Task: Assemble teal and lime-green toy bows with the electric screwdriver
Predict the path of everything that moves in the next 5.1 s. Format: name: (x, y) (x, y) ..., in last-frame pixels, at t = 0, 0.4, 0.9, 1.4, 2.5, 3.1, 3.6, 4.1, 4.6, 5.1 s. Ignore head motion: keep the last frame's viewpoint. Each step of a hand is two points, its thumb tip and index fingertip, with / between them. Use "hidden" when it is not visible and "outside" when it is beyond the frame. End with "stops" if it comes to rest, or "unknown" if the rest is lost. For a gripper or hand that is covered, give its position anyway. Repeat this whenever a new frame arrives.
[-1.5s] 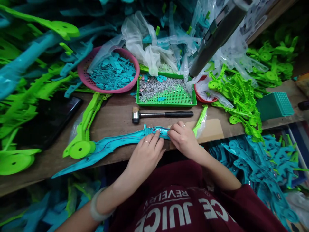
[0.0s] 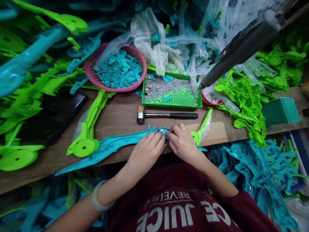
teal bow half with wiring: (135, 137) (136, 138) (136, 137) (139, 138) (142, 137) (139, 137) stops
left hand: (164, 143)/(165, 138) (165, 143)/(164, 138) (165, 143)/(164, 138) (172, 148)/(174, 141) (180, 145)/(180, 141) (170, 141)/(174, 135) (168, 140)/(175, 135) (170, 139)/(175, 133) (170, 139)/(173, 134) (171, 138)/(172, 134)
right hand: (169, 136)/(165, 135) (169, 136)/(164, 135) (191, 134)/(187, 134) (199, 140)/(195, 139) (188, 152)/(188, 142) (176, 148)/(175, 135) (182, 138)/(182, 140) (188, 137)/(187, 143) (180, 134)/(179, 132) (181, 137)/(181, 138)

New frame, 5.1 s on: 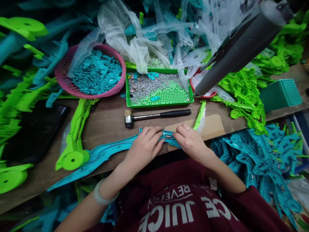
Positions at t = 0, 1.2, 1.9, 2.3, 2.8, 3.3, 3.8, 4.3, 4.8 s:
lime-green bow limb with clear blade: (200, 119) (200, 119) (201, 119) (201, 119) (200, 118) (199, 114) (200, 115) (200, 116) (200, 112)
left hand: (163, 139)/(165, 134) (164, 139)/(165, 134) (164, 139)/(164, 135) (164, 139)/(165, 135) (164, 139)/(166, 135) (165, 139)/(166, 135) (165, 139)/(165, 135) (165, 139)/(164, 134) (177, 154)/(181, 148)
right hand: (175, 137)/(174, 138) (177, 139)/(177, 141) (179, 140)/(175, 141) (179, 142)/(175, 142) (178, 148)/(179, 147) (188, 147)/(183, 145) (180, 146)/(182, 144) (178, 144)/(179, 142) (179, 139)/(180, 138)

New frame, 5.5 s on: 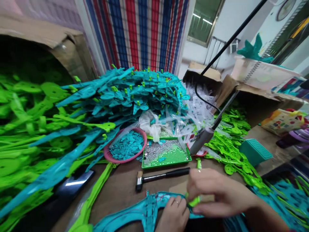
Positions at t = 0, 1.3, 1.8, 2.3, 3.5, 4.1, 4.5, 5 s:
teal bow half with wiring: (133, 214) (138, 211) (142, 208) (143, 207) (140, 208) stops
lime-green bow limb with clear blade: (196, 187) (196, 204) (201, 179) (201, 182) (199, 176) stops
left hand: (187, 209)/(185, 212) (178, 214)/(182, 211) (183, 217)/(186, 210) (175, 222)/(178, 214) (177, 214)/(179, 205) (176, 214)/(177, 206) stops

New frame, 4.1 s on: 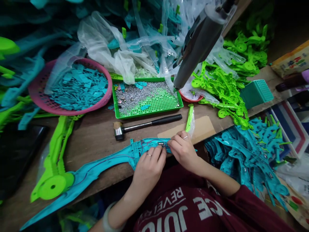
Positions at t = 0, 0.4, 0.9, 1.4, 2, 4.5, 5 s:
teal bow half with wiring: (121, 155) (121, 156) (122, 155) (120, 156) (120, 156) (123, 149) (123, 149)
lime-green bow limb with clear blade: (190, 122) (190, 122) (190, 122) (190, 122) (190, 122) (181, 139) (181, 139)
left hand: (163, 155)/(165, 148) (164, 154)/(165, 149) (164, 154)/(166, 149) (164, 153)/(168, 145) (165, 149)/(166, 146) (127, 193)/(126, 168) (101, 211)/(61, 227)

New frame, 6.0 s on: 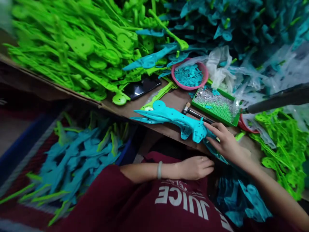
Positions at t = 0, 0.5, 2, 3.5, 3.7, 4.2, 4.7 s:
teal bow cover shell: (182, 120) (177, 119) (184, 130) (182, 134) (183, 135) stops
grey electric screwdriver: (275, 102) (275, 102) (273, 94) (276, 94) (276, 96) (275, 103) (274, 112)
left hand: (211, 170)/(212, 169) (177, 160)/(181, 159) (194, 144)/(205, 139) (193, 144)/(200, 140) (192, 145)/(199, 141) (190, 144)/(195, 145) (195, 143)/(200, 140)
right hand: (209, 137)/(204, 123) (197, 133)/(192, 120) (265, 99)/(260, 91) (256, 89)/(257, 86) unknown

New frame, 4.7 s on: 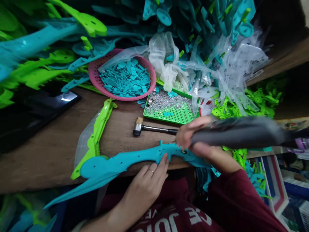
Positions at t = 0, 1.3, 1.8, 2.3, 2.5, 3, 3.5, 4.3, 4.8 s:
teal bow cover shell: (147, 154) (142, 154) (143, 154) (147, 152) (147, 153) (147, 153) (145, 153) (139, 153) (144, 154)
grey electric screwdriver: (234, 133) (241, 107) (220, 207) (258, 126) (221, 93) (214, 91) (210, 87) (204, 82) (207, 86)
small teal battery cover: (168, 114) (168, 114) (168, 114) (168, 114) (170, 114) (174, 114) (184, 149) (181, 149) hidden
left hand: (161, 172)/(166, 163) (159, 165)/(168, 155) (159, 168)/(169, 158) (163, 160)/(171, 150) (169, 113)/(169, 114) (172, 113)/(173, 115) (189, 151)/(184, 154) (183, 151)/(179, 154) (181, 157)/(182, 150)
right hand: (189, 148)/(186, 128) (200, 121)/(199, 110) (166, 209)/(171, 186) (218, 130)/(216, 118) (204, 91)/(205, 87) (197, 94)/(196, 90) unknown

